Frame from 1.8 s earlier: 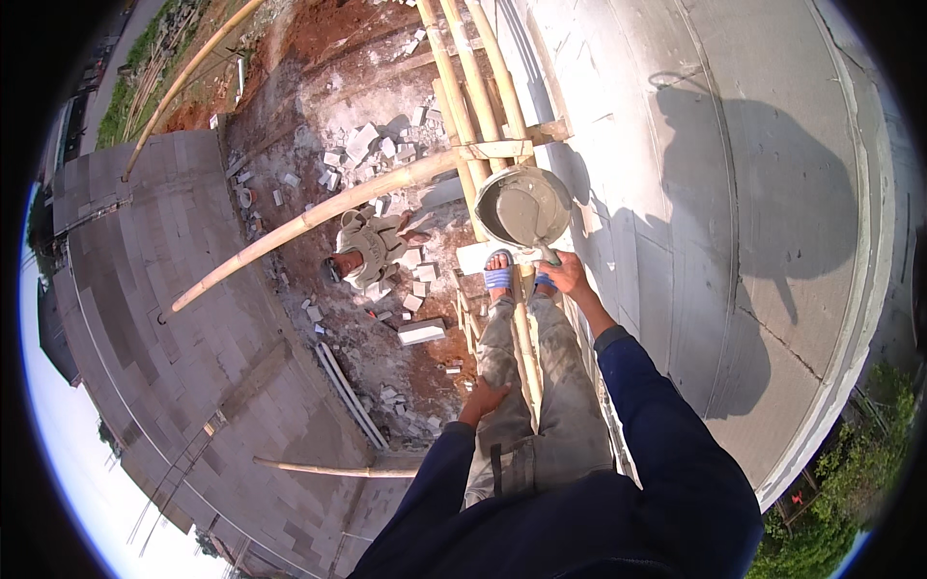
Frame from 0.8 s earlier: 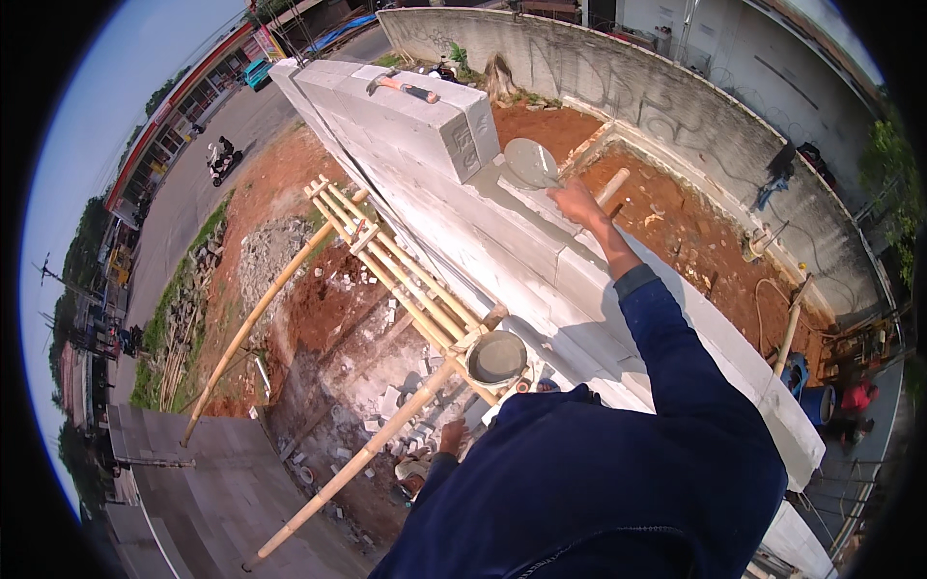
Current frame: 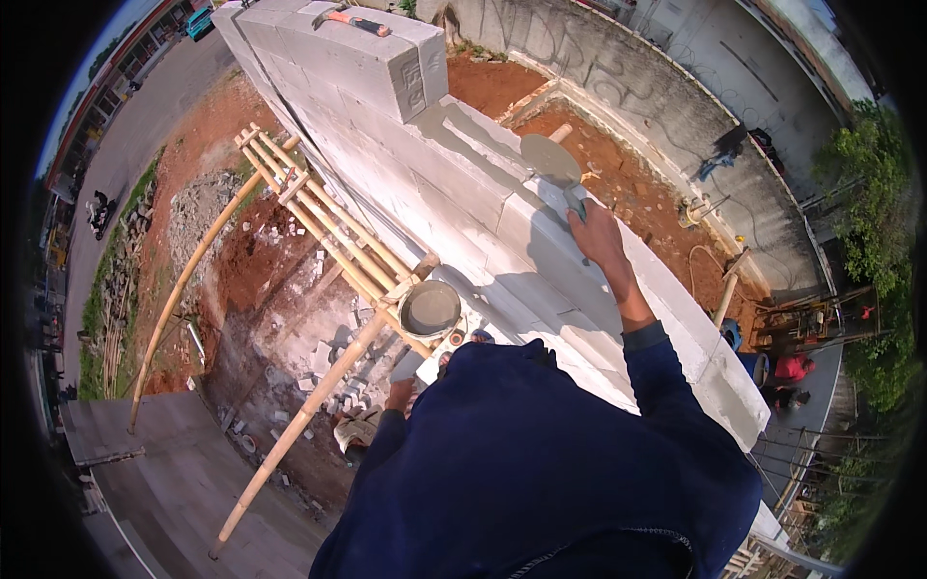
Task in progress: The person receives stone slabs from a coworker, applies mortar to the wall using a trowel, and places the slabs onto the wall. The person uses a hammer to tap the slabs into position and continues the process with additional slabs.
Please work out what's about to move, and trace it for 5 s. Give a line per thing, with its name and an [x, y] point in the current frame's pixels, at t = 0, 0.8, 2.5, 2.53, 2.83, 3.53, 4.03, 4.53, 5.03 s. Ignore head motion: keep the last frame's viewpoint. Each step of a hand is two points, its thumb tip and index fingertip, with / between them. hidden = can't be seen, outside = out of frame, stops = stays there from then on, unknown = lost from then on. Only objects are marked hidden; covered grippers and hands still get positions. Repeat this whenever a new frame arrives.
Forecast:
round-bladed trowel with green handle: [556, 169] [583, 191] [449, 317] [448, 320] [444, 325] [453, 219] [621, 229] [639, 246] [562, 174]
left hand: [416, 383]/[418, 382] [424, 405]/[425, 403] [496, 415]/[482, 433] [496, 415]/[482, 434] [489, 413]/[479, 432] [426, 398]/[423, 398] [394, 363]/[398, 366] [401, 363]/[402, 367] [406, 370]/[409, 375]
right hand: [571, 213]/[583, 212] [597, 239]/[610, 239] [452, 328]/[460, 325] [454, 333]/[462, 329] [460, 341]/[469, 335] [500, 257]/[511, 267] [640, 274]/[642, 289] [650, 292]/[653, 299] [571, 221]/[586, 226]

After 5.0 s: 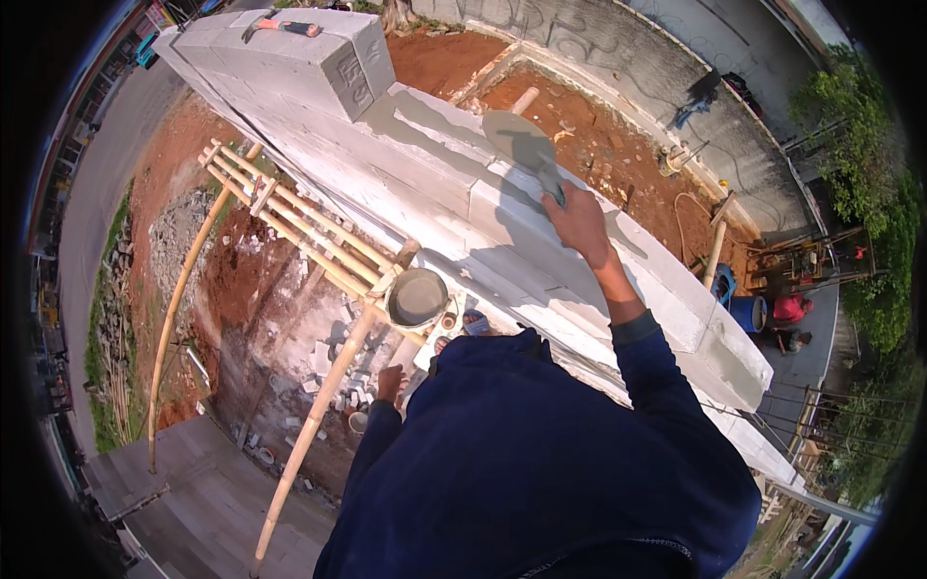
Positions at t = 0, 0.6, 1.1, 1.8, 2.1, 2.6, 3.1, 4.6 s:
round-bladed trowel with green handle: [527, 149] [510, 159] [595, 190] [637, 237] [607, 213] [449, 186] [424, 298] [652, 271]
left hand: [399, 366]/[403, 369] [412, 397]/[412, 395] [393, 368]/[397, 372] [398, 353]/[403, 357] [411, 370]/[413, 369] [434, 396]/[435, 396] [491, 395]/[470, 413] [428, 377]/[432, 383]
right hand: [543, 199]/[560, 200] [532, 203]/[549, 199] [614, 247]/[626, 246] [637, 294]/[646, 294] [622, 266]/[629, 268] [479, 243]/[491, 242] [437, 311]/[442, 308] [669, 325]/[673, 327]

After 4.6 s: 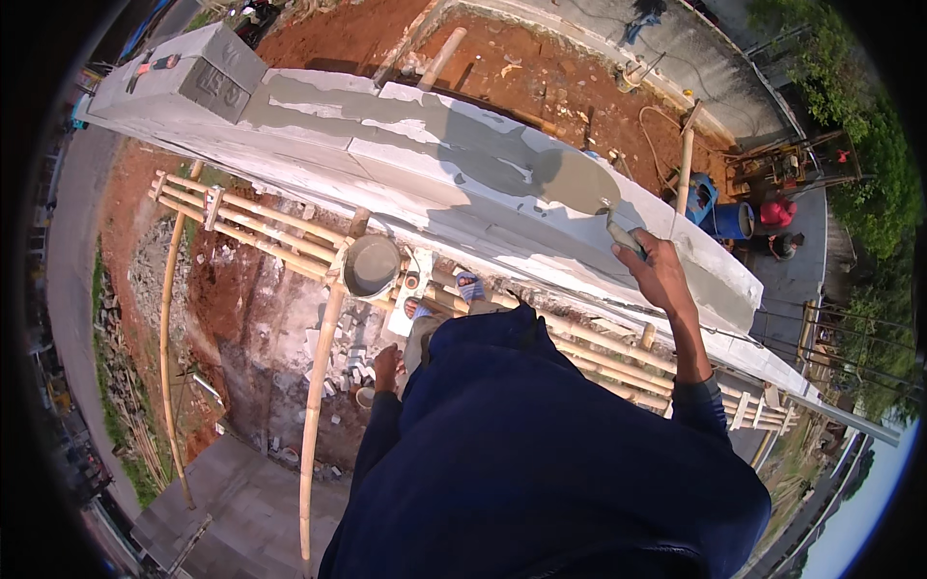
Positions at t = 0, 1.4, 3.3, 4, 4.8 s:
round-bladed trowel with green handle: [585, 188] [420, 119] [364, 252] [379, 260] [384, 267]
left hand: [393, 344]/[399, 348] [436, 369]/[441, 363] [432, 380]/[438, 380] [480, 367]/[479, 370] [422, 342]/[424, 343]
right hand: [616, 249]/[625, 250] [456, 156]/[475, 147] [393, 259]/[410, 249] [393, 267]/[399, 261] [404, 280]/[408, 277]

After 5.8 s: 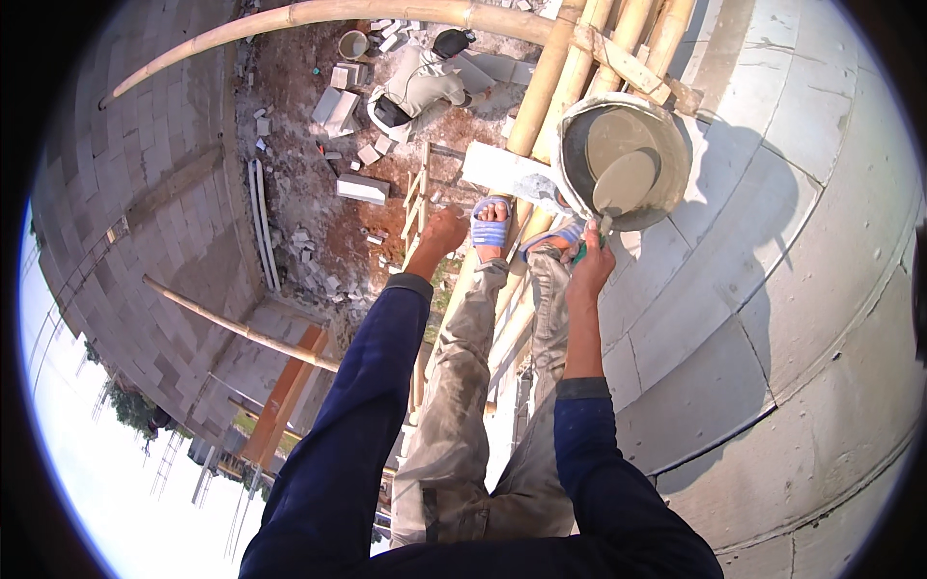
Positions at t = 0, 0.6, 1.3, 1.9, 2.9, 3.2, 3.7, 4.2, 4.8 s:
round-bladed trowel with green handle: [621, 190] [628, 185] [633, 183] [640, 177] [634, 175] [641, 184] [643, 201] [637, 269] [541, 324]
light gray concrete block: [471, 72] [471, 72] [471, 72] [420, 156] [516, 420] [523, 459] [474, 322] [324, 416] [334, 380]
left hand: [465, 219]/[461, 210] [490, 168]/[480, 160] [465, 143]/[425, 138] [443, 187]/[402, 183] [450, 377]/[435, 321] [476, 359]/[485, 301] [506, 330]/[525, 275] [456, 340]/[442, 268] [457, 349]/[424, 276]
right hand: [594, 220]/[585, 232] [598, 215]/[590, 228] [604, 212]/[592, 225] [606, 210]/[597, 223] [607, 232]/[602, 243] [617, 244]/[607, 253] [613, 270]/[609, 284] [608, 394]/[617, 389] [597, 408]/[595, 377]

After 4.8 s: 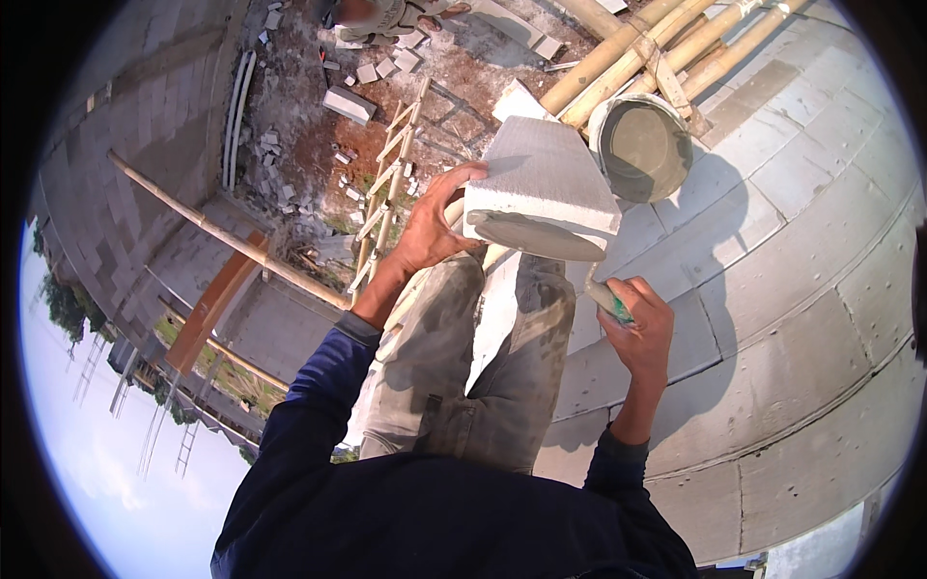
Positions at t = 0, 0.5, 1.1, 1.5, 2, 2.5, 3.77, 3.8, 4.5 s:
round-bladed trowel with green handle: [556, 243] [669, 187] [643, 171] stops
light gray concrete block: [542, 185] [542, 187] [524, 182] [509, 330] hidden hidden outside outside [740, 578]
left hand: [490, 244]/[485, 172] [482, 245]/[475, 170] [477, 205]/[476, 158] [406, 314]/[435, 258] unknown
right hand: [605, 312]/[612, 283] [655, 249]/[661, 243] [550, 198]/[583, 159] [564, 359]/[610, 301] outside outside outside outside outside

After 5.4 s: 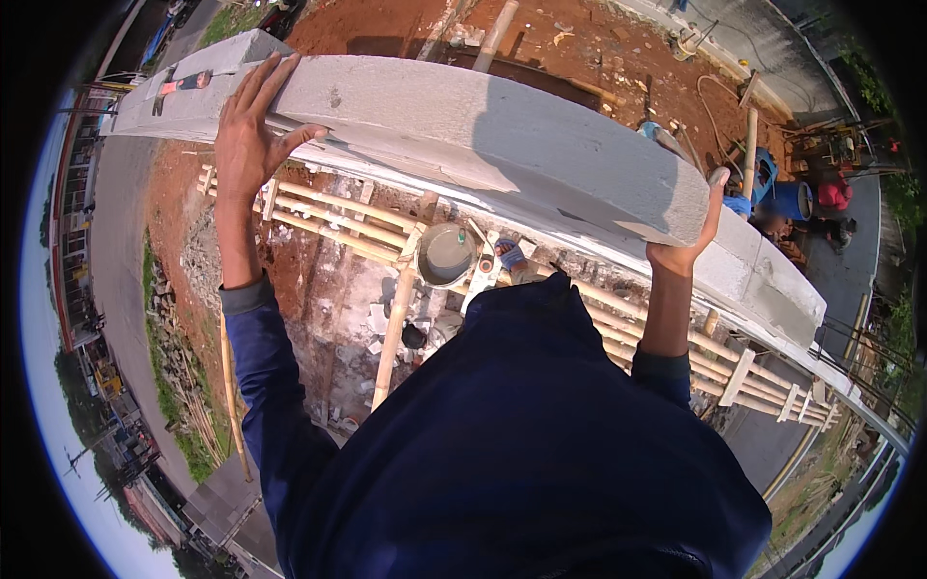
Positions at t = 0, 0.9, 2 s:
light gray concrete block: [492, 138] [472, 133] [479, 140]
left hand: [320, 129]/[298, 53] [242, 115]/[250, 55] [234, 120]/[239, 61]
right hand: [735, 190]/[688, 147] [702, 252]/[687, 203] [694, 256]/[682, 186]

